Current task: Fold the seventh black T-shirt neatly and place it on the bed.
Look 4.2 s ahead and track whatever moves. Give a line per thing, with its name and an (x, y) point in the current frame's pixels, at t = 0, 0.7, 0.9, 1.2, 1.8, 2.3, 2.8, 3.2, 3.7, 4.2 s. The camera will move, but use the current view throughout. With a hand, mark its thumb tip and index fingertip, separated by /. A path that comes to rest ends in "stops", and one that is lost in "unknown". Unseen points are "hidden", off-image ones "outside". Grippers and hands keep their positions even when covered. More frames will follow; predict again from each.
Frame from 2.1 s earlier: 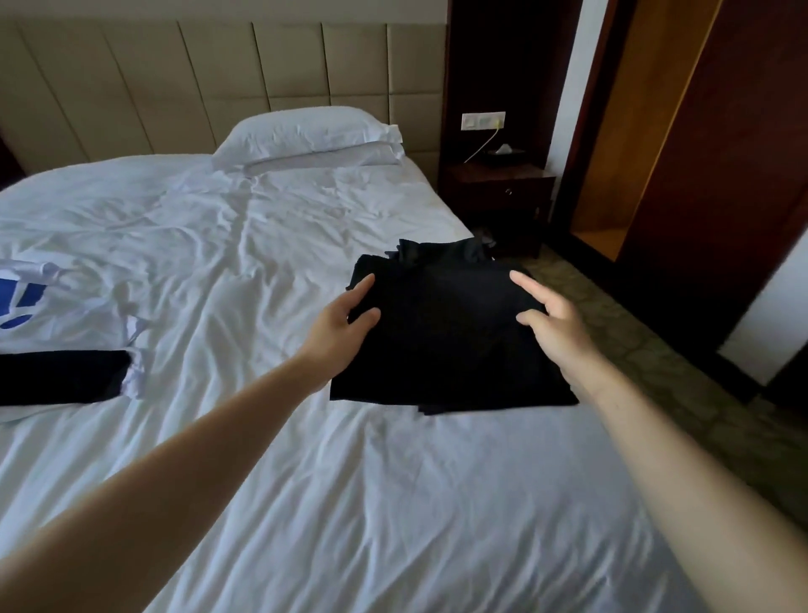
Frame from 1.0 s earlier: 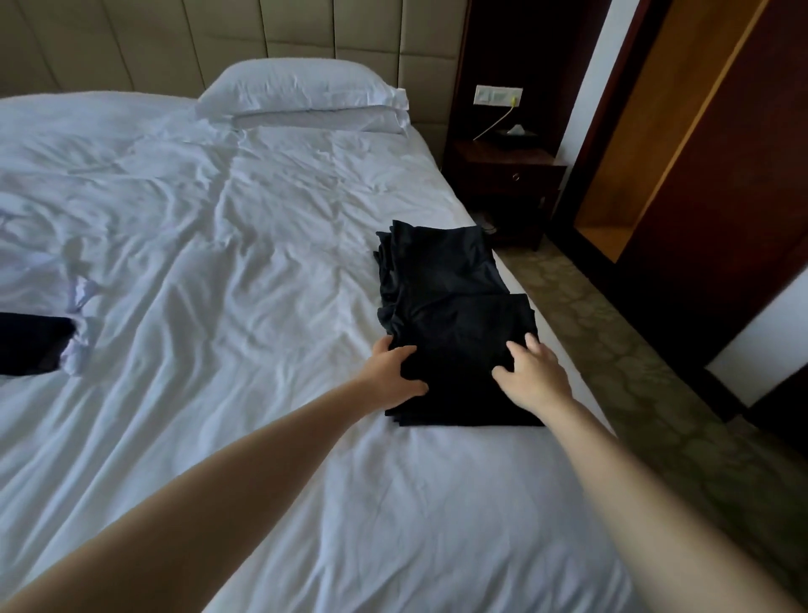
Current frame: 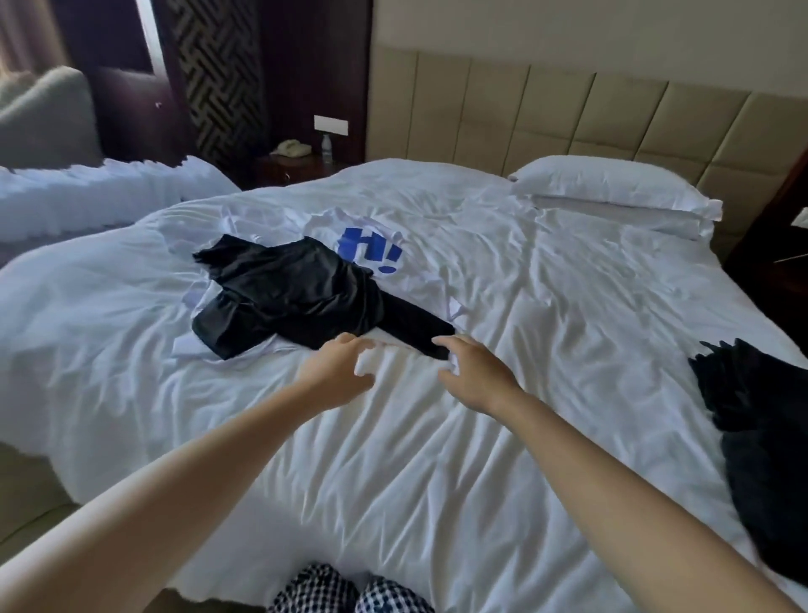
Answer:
black T-shirt with floral ring print: (322, 293) (322, 293) (322, 293) (327, 300) (354, 360) (455, 440) (458, 458) (458, 458) (486, 477) (514, 456)
left hand: (372, 375)/(375, 339) (269, 332)/(269, 312) (267, 338)/(271, 321) (271, 340)/(276, 321) (375, 397)/(378, 391) (544, 491)/(547, 483) (464, 461)/(451, 403) (402, 495)/(406, 453) (427, 434)/(425, 401) (368, 453)/(380, 414)
right hand: (444, 364)/(434, 334) (303, 329)/(307, 293) (304, 326)/(300, 311) (316, 327)/(321, 341) (426, 370)/(449, 391) (625, 462)/(635, 491) (509, 450)/(505, 418) (437, 544)/(436, 451) (486, 454)/(486, 453) (427, 470)/(428, 450)

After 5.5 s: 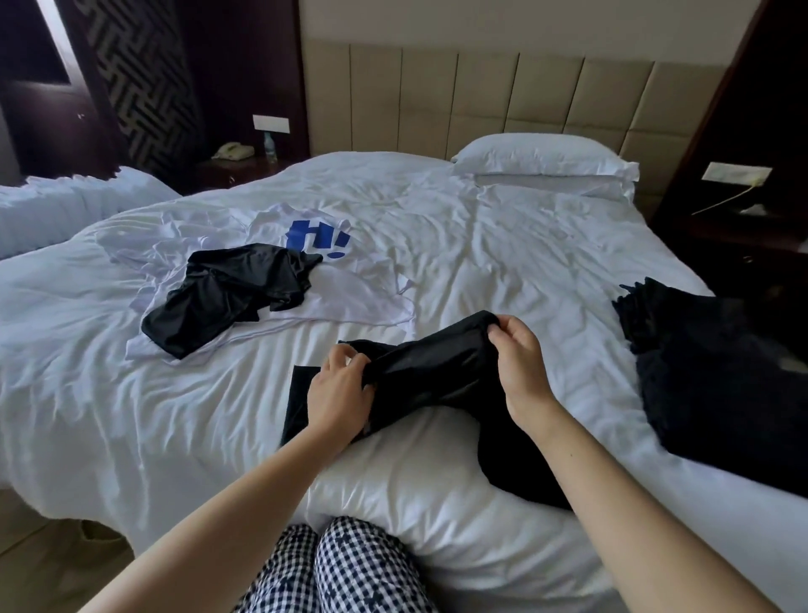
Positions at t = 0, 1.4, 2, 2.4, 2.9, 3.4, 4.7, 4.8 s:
black T-shirt with floral ring print: (448, 379) (440, 397) (446, 370) (476, 225) (503, 91) (478, 297) (476, 378) (474, 373)
left hand: (370, 381)/(365, 364) (351, 348)/(352, 344) (395, 259)/(397, 256) (431, 75)/(430, 75) outside (412, 301)/(407, 298) (381, 439)/(390, 446) (366, 420)/(373, 428)
right hand: (488, 327)/(475, 327) (526, 352)/(519, 361) (533, 282)/(525, 292) (568, 104)/(558, 100) outside (585, 308)/(566, 299) (516, 451)/(507, 441) (482, 433)/(470, 418)

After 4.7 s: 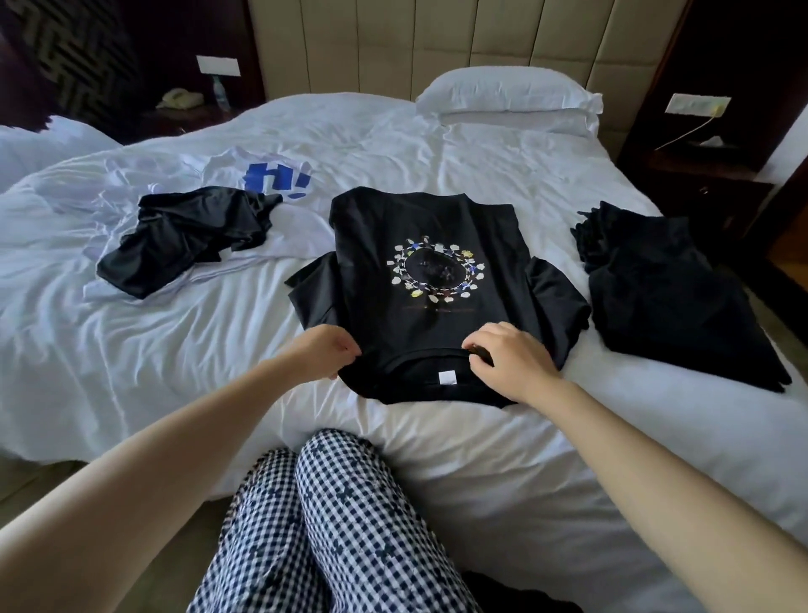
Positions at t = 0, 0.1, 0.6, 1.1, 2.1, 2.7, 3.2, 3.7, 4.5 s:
black T-shirt with floral ring print: (436, 291) (434, 287) (434, 277) (437, 282) (405, 282) (427, 289) stops
left hand: (348, 353)/(358, 358) (333, 337)/(341, 343) (293, 273)/(294, 271) (302, 282)/(299, 281) (179, 317)/(179, 306) (214, 327)/(202, 312) (358, 334)/(367, 323) (519, 362)/(526, 348) (565, 351)/(553, 308)
right hand: (474, 352)/(466, 346) (443, 340)/(432, 329) (335, 254)/(323, 249) (336, 265)/(329, 264) (230, 297)/(223, 292) (251, 321)/(242, 310) (416, 315)/(402, 314) (581, 342)/(555, 337) (568, 302)/(554, 300)

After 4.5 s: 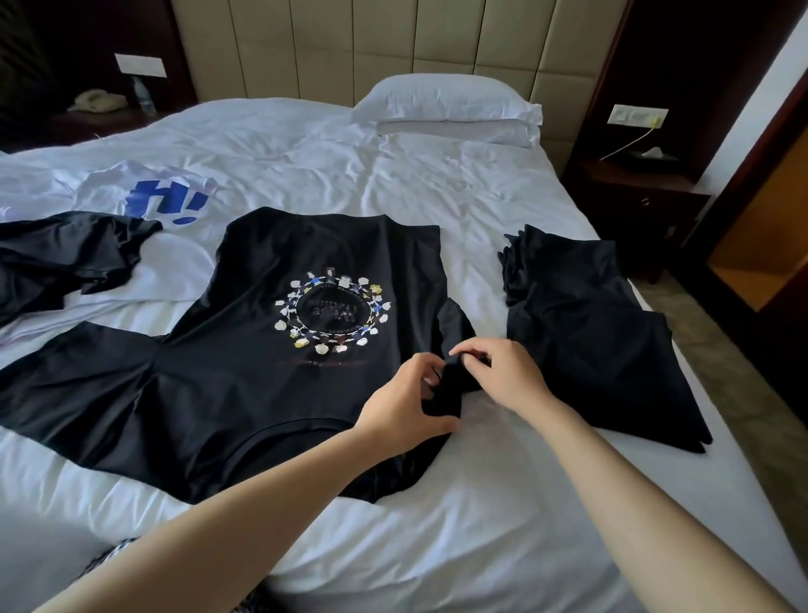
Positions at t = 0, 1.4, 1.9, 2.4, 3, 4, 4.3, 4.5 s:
black T-shirt with floral ring print: (322, 341) (307, 337) (309, 336) (307, 339) (259, 350) (157, 364) stops
left hand: (455, 424)/(443, 368) (367, 374)/(364, 352) (362, 362)/(377, 341) (364, 374)/(374, 378) (294, 354)/(275, 376) (63, 441)/(15, 461) (105, 468)/(103, 448) (146, 486)/(155, 442)
right hand: (464, 357)/(448, 356) (424, 330)/(411, 329) (436, 316)/(423, 313) (460, 362)/(444, 361) (293, 266)/(275, 267) (59, 382)/(29, 387) (180, 421)/(167, 415) (226, 439)/(220, 431)

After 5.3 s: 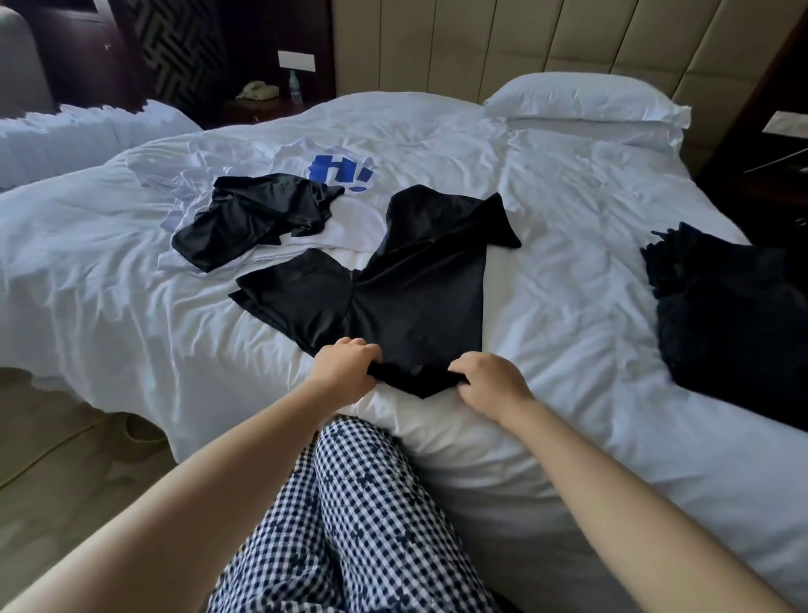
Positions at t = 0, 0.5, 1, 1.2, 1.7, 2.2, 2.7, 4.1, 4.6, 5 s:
black T-shirt with floral ring print: (410, 293) (412, 331) (424, 330) (424, 330) (425, 329) (436, 306) (421, 293) (421, 321) stops
left hand: (374, 372)/(379, 361) (363, 407)/(384, 413) (416, 297)/(430, 296) (430, 274)/(442, 269) (455, 255)/(463, 242) (448, 221)/(446, 220) (393, 230)/(396, 222) (280, 299)/(269, 286) (282, 291)/(271, 299) (353, 268)/(350, 280)
right hand: (466, 381)/(451, 378) (458, 426)/(462, 436) (494, 293)/(480, 283) (505, 264)/(492, 256) (499, 259)/(490, 247) (488, 195)/(481, 195) (411, 198)/(404, 201) (332, 341)/(336, 313) (334, 343)/(336, 314) (413, 354)/(400, 333)

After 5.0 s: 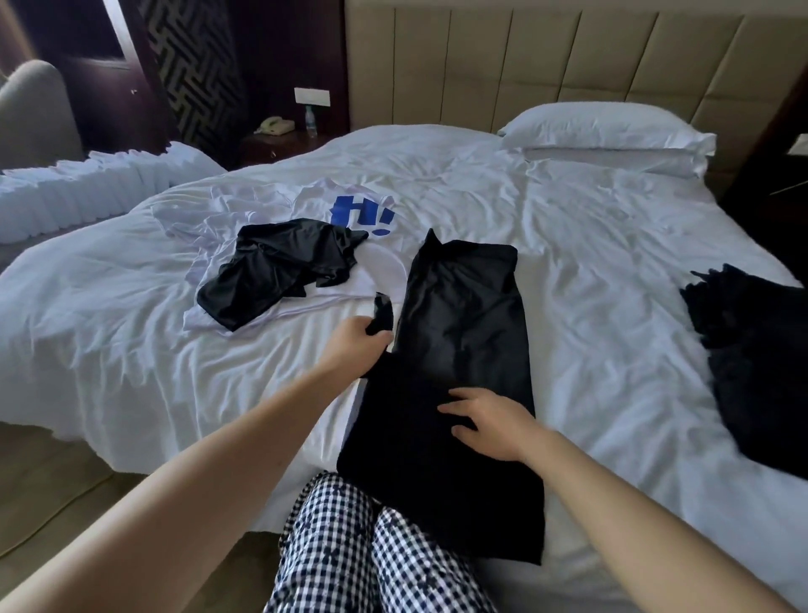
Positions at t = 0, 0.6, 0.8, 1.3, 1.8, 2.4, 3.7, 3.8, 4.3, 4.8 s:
black T-shirt with floral ring print: (452, 386) (457, 385) (457, 385) (457, 385) (457, 385) (457, 382) (468, 334) stops
left hand: (386, 337)/(383, 349) (508, 393)/(504, 411) (454, 395)/(459, 389) (418, 436)/(421, 401) (406, 470)/(417, 454) (386, 519)/(415, 463) (428, 300)/(418, 298) (426, 309)/(418, 304) (427, 326)/(414, 301) (421, 396)/(427, 366)
right hand: (451, 427)/(435, 401) (536, 467)/(518, 459) (524, 418)/(510, 409) (478, 444)/(475, 408) (491, 489)/(475, 451) (521, 514)/(485, 489) (526, 297)/(526, 316) (518, 308)/(522, 322) (506, 340)/(521, 325) (514, 412)/(489, 378)

